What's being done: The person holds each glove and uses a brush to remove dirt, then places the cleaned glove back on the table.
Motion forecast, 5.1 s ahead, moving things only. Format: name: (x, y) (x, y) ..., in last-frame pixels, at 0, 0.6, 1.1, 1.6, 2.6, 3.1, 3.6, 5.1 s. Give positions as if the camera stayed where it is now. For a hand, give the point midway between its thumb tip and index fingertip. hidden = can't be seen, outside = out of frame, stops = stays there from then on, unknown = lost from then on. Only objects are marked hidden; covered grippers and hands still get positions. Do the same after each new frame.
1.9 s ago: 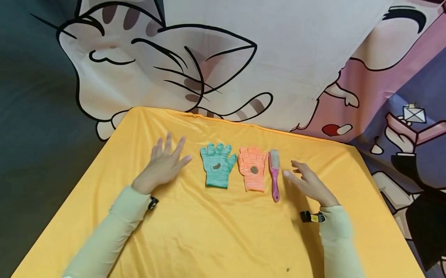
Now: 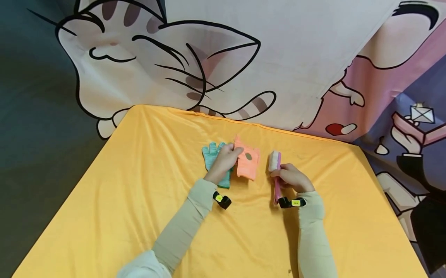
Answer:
orange knit glove: (247, 159) (242, 133) (248, 143) (237, 138) (240, 141) (230, 133) (244, 144) (226, 132)
pink scrub brush: (276, 174) (272, 151) (268, 153) (258, 155) (260, 153) (273, 149) (262, 151) (263, 150)
left hand: (240, 151) (241, 131) (252, 139) (236, 128) (240, 130) (225, 124) (246, 135) (222, 121)
right hand: (272, 175) (272, 153) (269, 149) (258, 154) (259, 152) (273, 147) (261, 150) (262, 148)

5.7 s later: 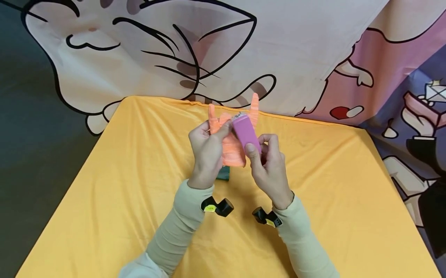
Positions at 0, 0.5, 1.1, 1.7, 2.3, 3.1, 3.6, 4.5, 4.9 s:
orange knit glove: (231, 137) (223, 128) (231, 135) (243, 135) (228, 129) (229, 130) (236, 131) (232, 128) (239, 131)
pink scrub brush: (252, 147) (257, 146) (252, 146) (260, 144) (256, 144) (257, 144) (265, 144) (270, 142) (277, 139)
left hand: (231, 119) (218, 115) (228, 119) (242, 125) (221, 115) (218, 117) (226, 123) (221, 120) (227, 124)
right hand: (252, 146) (258, 145) (253, 144) (261, 143) (257, 144) (259, 143) (267, 144) (272, 139) (280, 137)

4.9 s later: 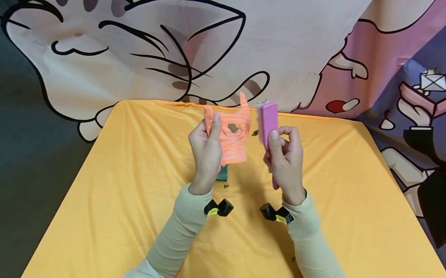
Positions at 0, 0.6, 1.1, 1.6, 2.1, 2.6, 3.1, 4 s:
orange knit glove: (231, 131) (234, 133) (232, 135) (233, 130) (232, 132) (231, 129) (221, 125) (210, 120)
pink scrub brush: (270, 138) (260, 142) (255, 141) (264, 139) (257, 142) (279, 136) (256, 143) (257, 141)
left hand: (218, 125) (225, 127) (226, 127) (229, 124) (232, 121) (226, 120) (215, 115) (207, 112)
right hand: (273, 136) (260, 140) (257, 141) (266, 138) (258, 142) (279, 135) (259, 144) (258, 140)

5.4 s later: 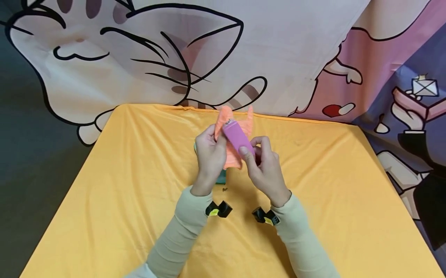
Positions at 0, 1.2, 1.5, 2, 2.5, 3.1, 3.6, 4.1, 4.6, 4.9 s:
orange knit glove: hidden (228, 137) (231, 137) (230, 136) (229, 144) (218, 136) (217, 134) (233, 140) (219, 130) (229, 138)
pink scrub brush: (243, 148) (250, 144) (268, 138) (267, 140) (247, 148) (250, 149) (241, 158) (250, 148) (254, 154) (246, 152)
right hand: (246, 148) (252, 145) (266, 138) (266, 139) (249, 149) (251, 150) (243, 161) (251, 153) (256, 158) (249, 156)

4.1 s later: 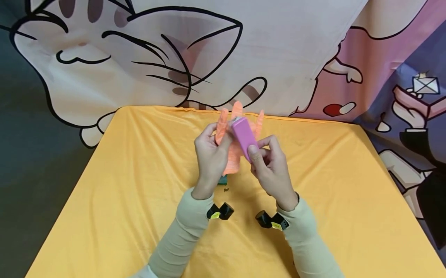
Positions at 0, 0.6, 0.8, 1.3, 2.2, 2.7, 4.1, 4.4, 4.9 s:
orange knit glove: (233, 140) (219, 130) (230, 138) (212, 126) (236, 138) (237, 141) (239, 145) (237, 148) (233, 146)
pink scrub brush: (250, 148) (254, 154) (246, 152) (270, 147) (275, 148) (273, 149) (274, 151) (264, 151) (253, 150)
left hand: (228, 125) (211, 118) (222, 122) (197, 114) (229, 122) (230, 125) (239, 136) (238, 134) (231, 131)
right hand: (251, 152) (256, 157) (249, 156) (271, 151) (255, 147) (255, 150) (255, 146) (261, 145) (253, 146)

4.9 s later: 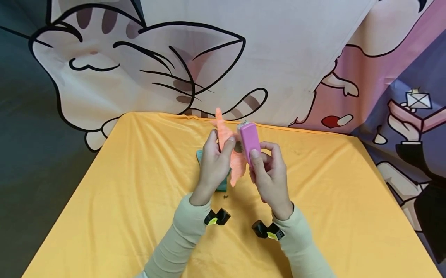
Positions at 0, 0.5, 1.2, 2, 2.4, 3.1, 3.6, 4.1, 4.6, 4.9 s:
orange knit glove: (234, 151) (226, 153) (216, 143) (214, 147) (216, 144) (189, 140) (220, 150) (211, 144) (220, 149) (207, 144)
pink scrub brush: (254, 155) (246, 158) (264, 159) (243, 162) (261, 155) (252, 155) (239, 158) (245, 157) (242, 155) (237, 157)
left hand: (233, 136) (231, 137) (212, 129) (212, 130) (213, 128) (187, 120) (221, 134) (203, 125) (222, 131) (198, 122)
right hand: (253, 152) (245, 157) (263, 158) (243, 167) (257, 156) (251, 156) (238, 159) (244, 157) (243, 156) (238, 160)

